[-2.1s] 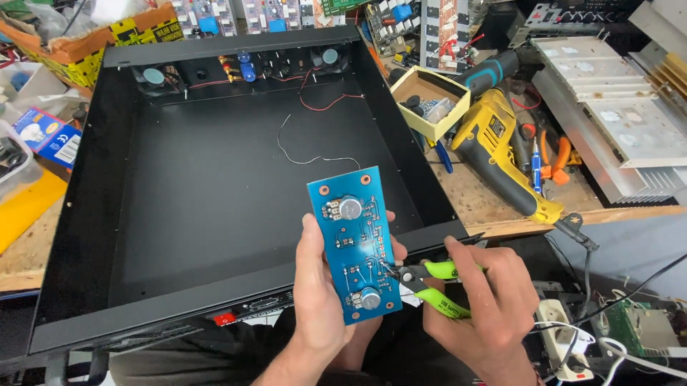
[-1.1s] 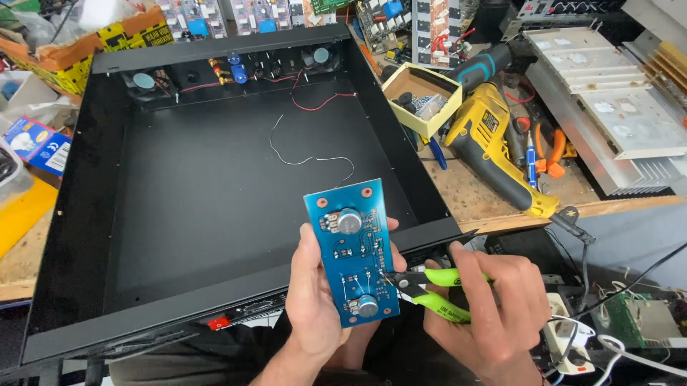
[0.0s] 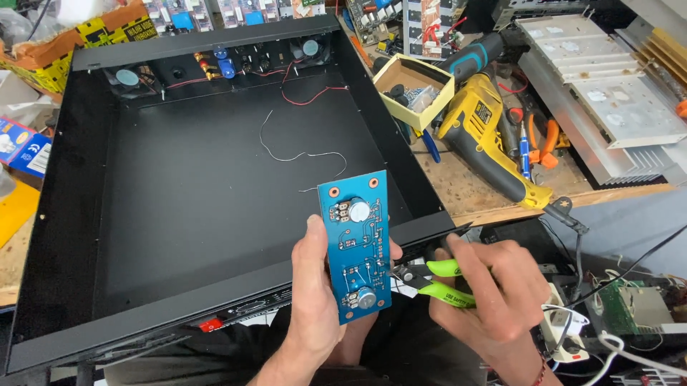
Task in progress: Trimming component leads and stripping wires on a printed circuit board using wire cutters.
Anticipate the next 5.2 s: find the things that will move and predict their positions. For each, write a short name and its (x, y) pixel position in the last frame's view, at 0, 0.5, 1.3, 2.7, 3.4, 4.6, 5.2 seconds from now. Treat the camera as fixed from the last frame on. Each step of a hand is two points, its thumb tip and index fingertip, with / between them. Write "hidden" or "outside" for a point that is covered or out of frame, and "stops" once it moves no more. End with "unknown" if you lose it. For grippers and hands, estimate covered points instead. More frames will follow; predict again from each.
blue circuit board with two potentiometers: (357, 249) (363, 249) (372, 247) (377, 248) stops
left hand: (313, 223)/(384, 222) (322, 225)/(384, 221) (337, 220)/(393, 226) (346, 219)/(398, 224) (355, 219)/(405, 226) (340, 216)/(399, 232) (344, 216)/(402, 231)
right hand: (453, 260)/(453, 240) (442, 258)/(448, 229) (440, 257)/(437, 234) (433, 276)/(429, 237) (440, 260)/(437, 231) (437, 269)/(453, 244) (436, 259)/(447, 242)

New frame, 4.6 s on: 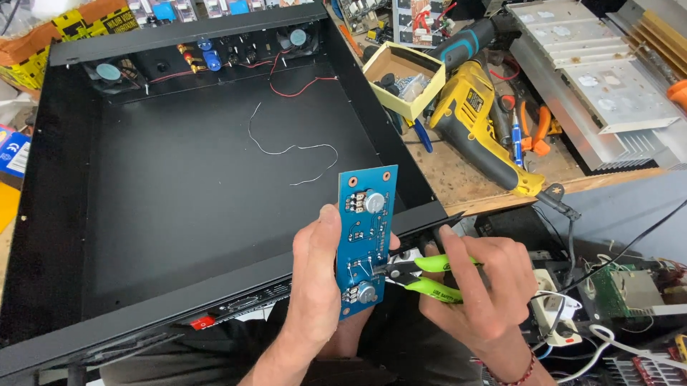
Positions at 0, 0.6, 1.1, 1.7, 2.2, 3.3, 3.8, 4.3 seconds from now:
blue circuit board with two potentiometers: (364, 242) (367, 242) (371, 243) (366, 244) (369, 244) (379, 243) stops
left hand: (327, 209)/(389, 224) (331, 209)/(392, 222) (338, 206)/(391, 225) (329, 208)/(393, 223) (335, 214)/(392, 217) (352, 206)/(399, 231) (344, 206)/(394, 228) (344, 204)/(395, 230)
right hand: (429, 259)/(444, 233) (428, 249)/(438, 231) (421, 272)/(439, 240) (442, 246)/(452, 230) (429, 260)/(432, 225) (431, 262)/(420, 234) (437, 256)/(433, 230) (428, 261)/(432, 233)

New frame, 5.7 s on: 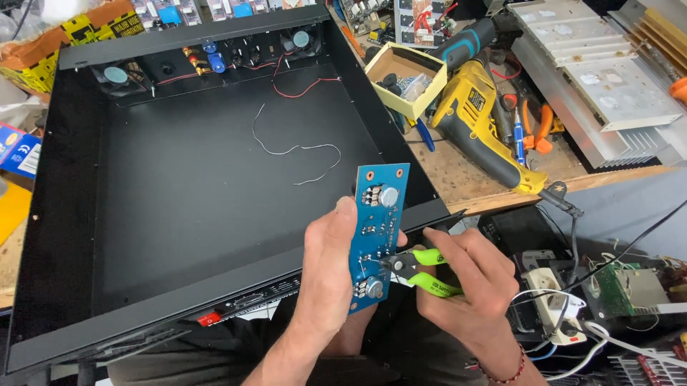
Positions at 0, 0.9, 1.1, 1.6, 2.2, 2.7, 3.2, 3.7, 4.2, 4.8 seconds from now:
green-handled wire cutters: (421, 270) (423, 271) (420, 273) (409, 274) (409, 274) (418, 279) (406, 275) stops
left hand: (349, 199)/(395, 231) (347, 202)/(395, 226) (351, 203)/(398, 227) (362, 208)/(402, 237) (364, 206)/(401, 240) (350, 201)/(399, 232) (350, 201)/(397, 230) (351, 198)/(396, 235) (359, 201)/(408, 236) (356, 200)/(402, 235)
right hand: (435, 259)/(429, 234) (427, 260)/(427, 236) (427, 258)/(430, 228) (423, 259)/(419, 230) (426, 263)/(417, 238) (435, 266)/(433, 235) (425, 258)/(431, 233) (418, 255)/(430, 234) (423, 267)/(430, 239) (427, 264)/(430, 240)

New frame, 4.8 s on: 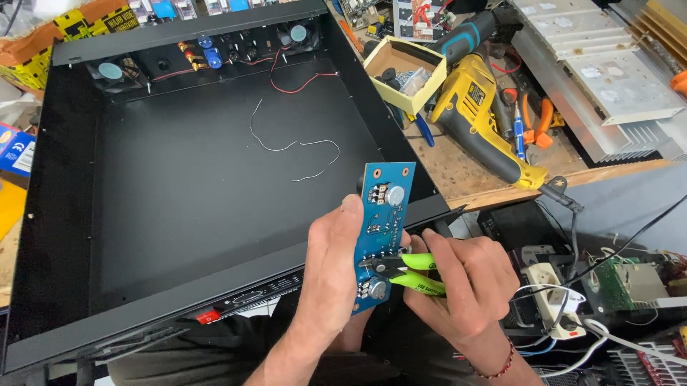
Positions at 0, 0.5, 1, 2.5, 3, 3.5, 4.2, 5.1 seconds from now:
blue circuit board with two potentiometers: (381, 236) (380, 235) (327, 270) (305, 321) (283, 330) (265, 333) (267, 328) (258, 331)
green-handled wire cutters: (407, 271) (407, 270) (496, 278) (339, 318) (320, 325) (302, 317) (303, 309) (296, 309)
left hand: (353, 195)/(400, 229) (350, 194)/(402, 229) (297, 271)/(326, 268) (291, 296)/(323, 303) (271, 302)/(301, 299) (252, 304)/(285, 307) (257, 302)/(287, 303) (242, 297)/(267, 288)
right hand: (426, 258)/(429, 234) (418, 254)/(413, 236) (488, 267)/(477, 260) (441, 327)/(434, 316) (436, 338)/(433, 345) (382, 329)/(379, 326) (412, 284)/(408, 267) (413, 277)/(418, 261)

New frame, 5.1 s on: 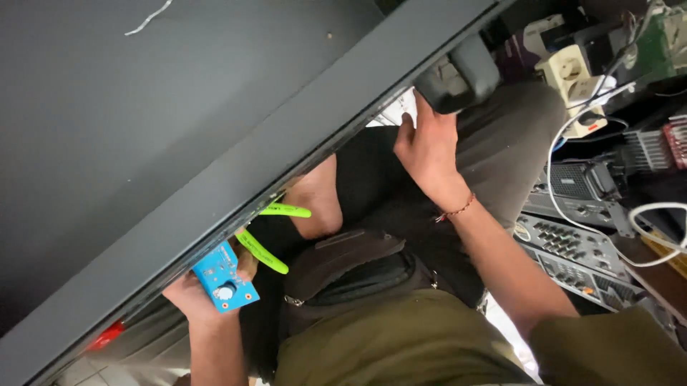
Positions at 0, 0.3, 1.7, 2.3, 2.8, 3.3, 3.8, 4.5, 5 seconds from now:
blue circuit board with two potentiometers: (222, 274) (222, 266) (256, 260) (245, 309) outside hidden hidden hidden hidden
green-handled wire cutters: (262, 228) (264, 219) (303, 237) (459, 238) outside outside hidden hidden hidden
left hand: (177, 246)/(209, 220) (176, 246)/(210, 214) (229, 235)/(287, 235) unknown
right hand: (404, 124)/(407, 100) (354, 184)/(340, 187) (412, 180)/(407, 175) (498, 260)/(486, 225) outside outside unknown

